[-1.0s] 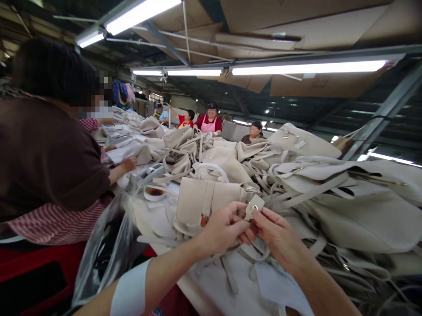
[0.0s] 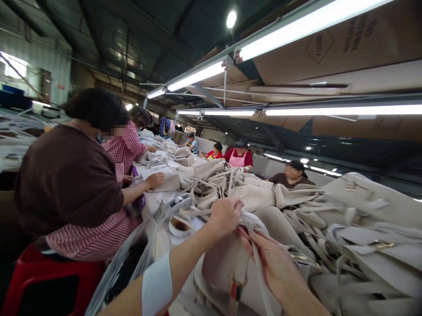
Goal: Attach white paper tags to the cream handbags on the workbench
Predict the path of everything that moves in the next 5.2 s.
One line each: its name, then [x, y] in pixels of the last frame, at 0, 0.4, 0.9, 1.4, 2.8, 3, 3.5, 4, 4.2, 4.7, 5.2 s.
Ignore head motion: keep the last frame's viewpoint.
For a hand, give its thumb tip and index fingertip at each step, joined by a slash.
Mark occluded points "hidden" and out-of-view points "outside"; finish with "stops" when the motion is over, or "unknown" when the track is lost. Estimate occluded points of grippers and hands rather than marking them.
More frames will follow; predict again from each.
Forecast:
cream handbag with front clasp: [234, 259] [236, 253] [254, 281] [255, 285] [250, 275] [252, 279] [248, 276] [250, 276] [247, 274] [252, 271] [256, 266]
cream leather charm with strap: [249, 233] [253, 223] [253, 240] [251, 235] [245, 243] [244, 239] [247, 242] [247, 244] [245, 241] [243, 256] [238, 262]
left hand: [240, 204]/[242, 208] [254, 204]/[252, 209] [257, 231]/[267, 231] [257, 241]/[248, 239] [240, 250]/[243, 250] [247, 263]/[247, 251] [235, 251]/[243, 251] [241, 255]/[245, 258] [236, 250]/[240, 254] [245, 241]/[242, 245] [243, 228]/[241, 230]
right hand: [243, 229]/[249, 225] [246, 221]/[248, 217] [251, 245]/[247, 246] [252, 243]/[248, 239] [246, 254]/[244, 249] [246, 250]/[243, 246] [250, 253]/[252, 251] [251, 253]/[252, 250] [248, 252]/[251, 250] [240, 257]/[242, 256] [244, 282]/[247, 285]

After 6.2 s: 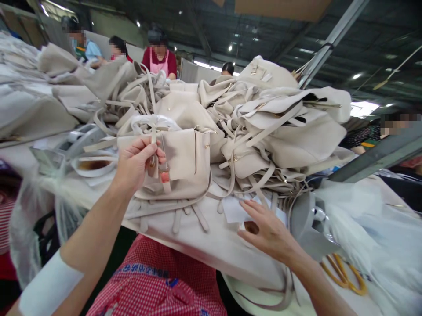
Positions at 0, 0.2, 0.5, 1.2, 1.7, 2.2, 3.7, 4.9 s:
cream handbag with front clasp: [170, 164] [172, 166] [167, 164] [161, 166] [159, 169] [161, 174] [171, 171] [164, 175]
cream leather charm with strap: [153, 164] [156, 165] [152, 167] [158, 178] [155, 178] [162, 178] [169, 176] hidden
white paper sheet: [236, 209] [231, 205] [212, 203] [167, 193] [157, 172] [147, 181] [168, 182] [180, 170]
left hand: [160, 146]/[159, 145] [161, 149]/[157, 150] [158, 149]/[155, 155] [155, 161]/[151, 163] [150, 167]/[132, 158] [141, 191]/[144, 177] [171, 150]/[169, 155] [171, 143]/[158, 153]
right hand: [244, 228]/[239, 204] [240, 212]/[235, 212] [219, 178]/[216, 183] [165, 157]/[169, 154] [146, 151]/[156, 142] [146, 154]/[158, 145] [162, 154]/[172, 139] [172, 184]/[178, 171]

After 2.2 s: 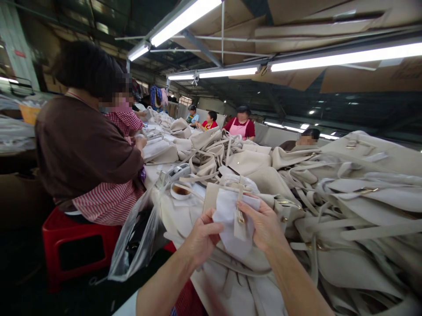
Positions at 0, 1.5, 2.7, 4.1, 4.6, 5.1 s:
white paper sheet: [232, 221] [244, 231] [258, 225] [261, 229] [258, 237] [251, 226]
left hand: [229, 228]/[227, 217] [256, 206]/[249, 207] [258, 200]/[241, 202] [259, 205]/[241, 206] [255, 209]/[244, 216] [251, 210]/[242, 215]
right hand: [237, 201]/[241, 195] [243, 204]/[251, 193] [247, 234]/[250, 224] [272, 244]/[263, 233] [251, 213]/[250, 219] [243, 241]/[242, 240]

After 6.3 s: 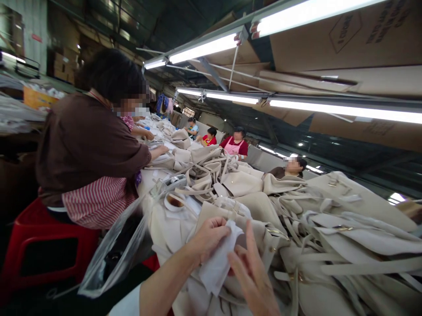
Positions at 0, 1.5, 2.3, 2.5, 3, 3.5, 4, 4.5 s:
cream handbag with front clasp: [234, 239] [235, 247] [236, 246] [235, 246] [237, 244] [241, 249] [237, 236] [236, 235]
white paper sheet: [221, 259] [222, 248] [219, 254] [224, 243] [225, 243] [227, 253] stops
left hand: [233, 233]/[227, 233] [220, 252]/[223, 250] [223, 259]/[212, 257] [215, 254]/[224, 249] [226, 236]/[233, 229] [236, 236]/[228, 235] stops
right hand: [240, 249]/[248, 228] [225, 226]/[224, 228] [230, 227]/[226, 231] [233, 226]/[229, 228] [233, 225]/[228, 227] [232, 228]/[234, 221] outside unknown

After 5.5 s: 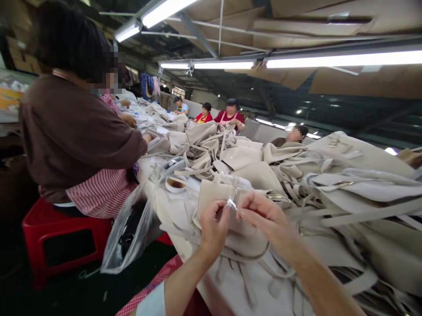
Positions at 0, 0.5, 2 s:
white paper sheet: [229, 207] [227, 207] [212, 241]
left hand: [230, 206]/[230, 209] [228, 212]/[228, 203] [228, 219]/[227, 219]
right hand: [239, 211]/[243, 214] [231, 208]/[237, 210] [226, 215]/[218, 199]

